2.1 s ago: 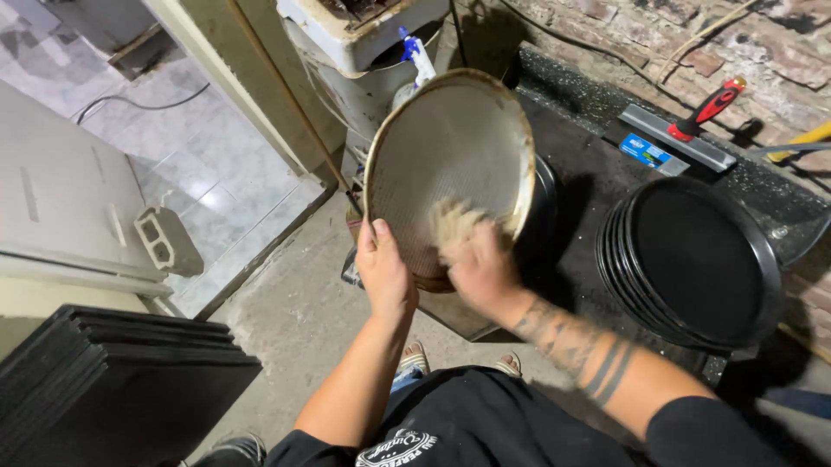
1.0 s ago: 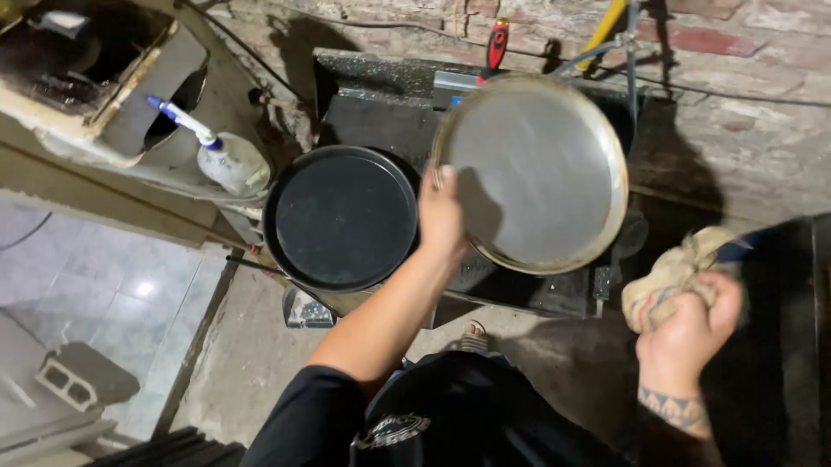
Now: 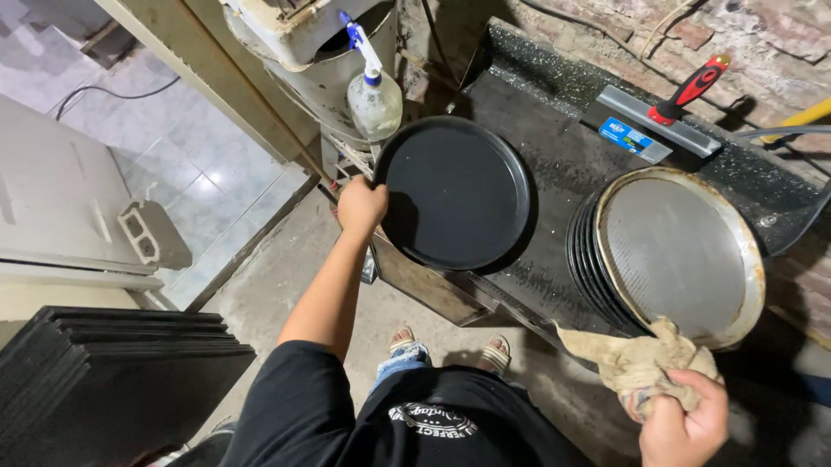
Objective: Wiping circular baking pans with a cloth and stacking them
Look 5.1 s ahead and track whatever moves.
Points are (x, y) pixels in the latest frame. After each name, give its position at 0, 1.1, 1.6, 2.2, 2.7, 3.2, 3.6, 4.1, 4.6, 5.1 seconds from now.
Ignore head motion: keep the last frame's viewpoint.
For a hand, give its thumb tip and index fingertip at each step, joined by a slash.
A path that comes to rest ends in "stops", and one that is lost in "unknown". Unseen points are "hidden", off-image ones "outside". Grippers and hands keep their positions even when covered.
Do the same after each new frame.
beige cloth: (643, 363) (423, 254) (340, 174) (372, 249) (476, 99) (510, 134) (576, 336) (740, 428) (707, 389) (633, 345)
black round baking pan: (452, 193) (414, 177) (426, 174) (371, 152) (422, 187) (419, 180) (576, 186) (698, 255) (678, 254) (678, 254)
black round baking pan: hidden hidden hidden hidden hidden hidden (412, 193) (412, 193) (454, 200) (448, 194)
left hand: (378, 189)/(370, 193) (337, 219)/(351, 210) (343, 219)/(353, 209) (313, 211)/(325, 200) (351, 225)/(361, 219) (339, 229)/(347, 208) (462, 177)/(474, 194) (613, 215)/(586, 225) (382, 210)/(373, 212) (395, 188)/(396, 193)
right hand: (663, 399)/(675, 374) (441, 273)/(436, 257) (363, 200)/(354, 174) (386, 271)/(373, 261) (489, 127)/(492, 112) (501, 167)/(513, 161) (622, 345)/(627, 320) (780, 439)/(800, 433) (741, 404)/(754, 386) (664, 345)/(673, 325)

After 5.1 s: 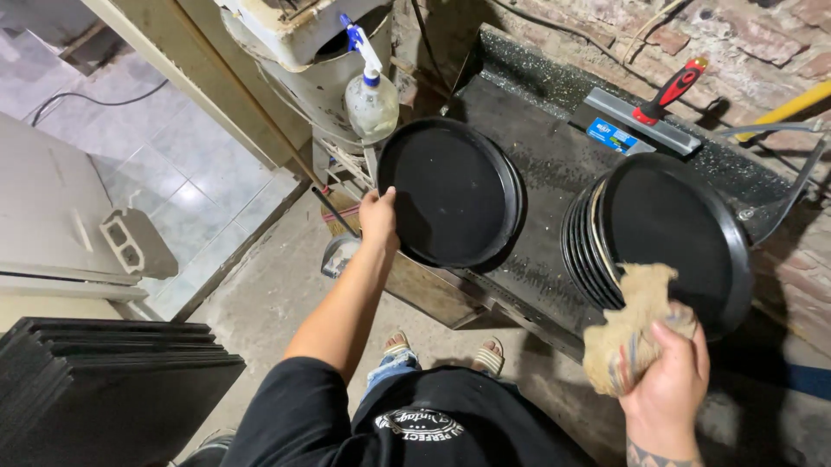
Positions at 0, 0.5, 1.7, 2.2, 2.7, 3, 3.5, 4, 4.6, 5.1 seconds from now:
beige cloth: (632, 331) (466, 196) (504, 203) (405, 149) (523, 81) (461, 266) (728, 396) (722, 384) (612, 335) (497, 214)
black round baking pan: (448, 192) (461, 194) (426, 171) (462, 177) (459, 187) (479, 181) (683, 237) (673, 244) stops
left hand: (392, 189)/(393, 194) (385, 215)/(392, 212) (354, 217)/(358, 217) (383, 229)/(382, 222) (376, 235)/(380, 236) (385, 211)/(386, 201) (623, 195)/(607, 210) (509, 194)/(476, 198) (381, 205)/(373, 208) (384, 214)/(390, 208)
right hand: (661, 329)/(668, 309) (481, 218)/(498, 186) (478, 218)/(498, 226) (394, 177)/(399, 149) (494, 128)/(508, 119) (462, 296)/(467, 282) (746, 411)/(767, 390) (742, 409)/(758, 384) (631, 351)/(640, 323) (495, 218)/(509, 205)

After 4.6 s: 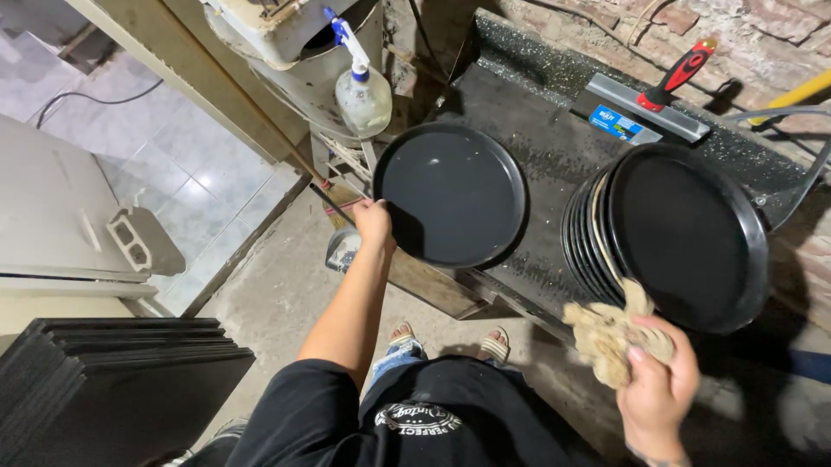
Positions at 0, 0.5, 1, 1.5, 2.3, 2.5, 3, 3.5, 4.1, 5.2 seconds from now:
beige cloth: (613, 335) (494, 211) (376, 154) (383, 276) (487, 115) (385, 177) (397, 212) (465, 144) (546, 287) (521, 286)
black round baking pan: (449, 195) (456, 199) (418, 193) (398, 164) (426, 192) (409, 191) (399, 177) (370, 174) (450, 181) (676, 239)
left hand: (380, 202)/(372, 204) (379, 214)/(385, 207) (343, 226)/(353, 218) (331, 221)/(342, 220) (338, 228)/(349, 225) (325, 224)/(335, 220) (323, 223)/(334, 223) (305, 226)/(314, 245) (361, 189)/(371, 202) (503, 266)/(543, 280)
right hand: (632, 351)/(642, 322) (492, 215)/(506, 201) (395, 172)/(402, 164) (387, 273)/(398, 275) (460, 162)/(470, 157) (402, 190)/(398, 179) (351, 241)/(353, 242) (459, 173)/(464, 167) (541, 347)/(579, 287) (515, 310)/(525, 287)

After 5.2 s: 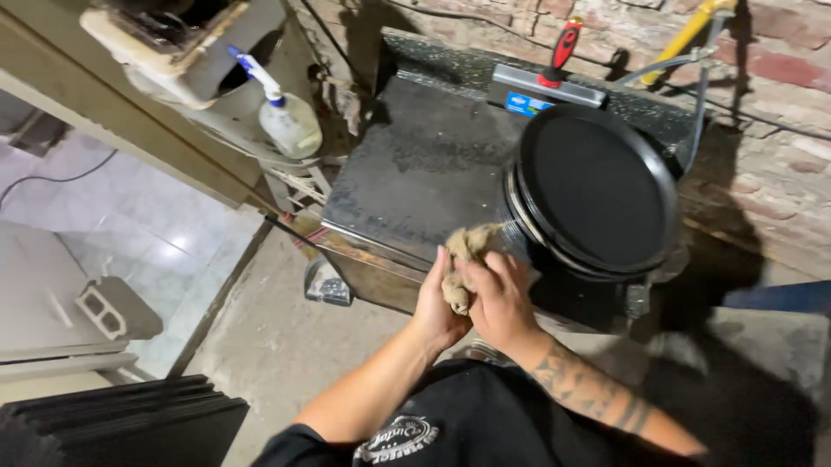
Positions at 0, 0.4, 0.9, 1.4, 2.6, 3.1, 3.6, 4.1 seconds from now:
beige cloth: (465, 259) (338, 288) (254, 277) (380, 112) hidden hidden hidden hidden
left hand: (446, 245)/(489, 252) (303, 298)/(354, 279) (152, 430)/(241, 362) (269, 416)/(263, 374) outside outside outside outside
right hand: (462, 282)/(466, 259) (344, 306)/(348, 295) (274, 297)/(288, 276) (373, 251)/(379, 243) (338, 465)/(346, 451) outside outside outside

